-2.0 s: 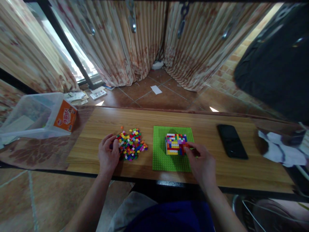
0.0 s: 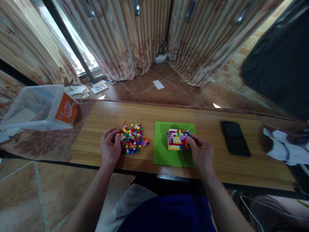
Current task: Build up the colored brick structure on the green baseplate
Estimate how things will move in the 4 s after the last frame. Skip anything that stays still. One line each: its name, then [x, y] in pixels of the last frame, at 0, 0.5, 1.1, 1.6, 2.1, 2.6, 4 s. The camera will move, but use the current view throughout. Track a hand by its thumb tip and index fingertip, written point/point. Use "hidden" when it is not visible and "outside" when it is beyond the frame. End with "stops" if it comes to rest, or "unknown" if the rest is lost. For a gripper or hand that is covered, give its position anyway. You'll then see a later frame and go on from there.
left hand: [118, 134]/[120, 133] [117, 134]/[119, 132] [129, 132]/[132, 128] [141, 132]/[144, 129] [178, 142]/[182, 140] [182, 141]/[181, 140] [183, 152]/[185, 141]
right hand: [187, 136]/[186, 135] [191, 138]/[188, 138] [204, 149]/[203, 148] stops

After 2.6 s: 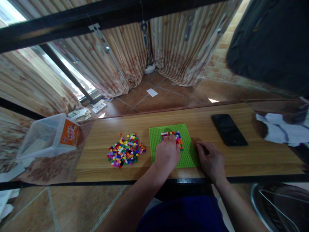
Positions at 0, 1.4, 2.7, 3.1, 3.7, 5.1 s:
left hand: [175, 144]/[175, 142] [178, 154]/[179, 142] [122, 147]/[127, 144] [119, 147]/[122, 143] [123, 142]/[124, 141] [121, 142]/[125, 144]

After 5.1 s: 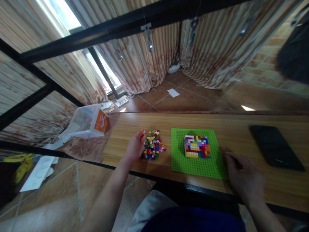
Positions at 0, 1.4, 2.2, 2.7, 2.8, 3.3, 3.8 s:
red brick: [144, 133] [197, 148] [193, 145] stops
left hand: [143, 136]/[146, 138] [194, 148]/[200, 146] [187, 147]/[191, 138] [186, 155]/[185, 140] [188, 157]/[185, 141] [190, 159]/[186, 141] [190, 159]/[186, 140]
right hand: [227, 157]/[226, 155] [227, 156]/[224, 154] [228, 155]/[225, 154] [205, 155]/[205, 146] [203, 155]/[203, 146] [200, 157]/[199, 145] [196, 157]/[196, 145]

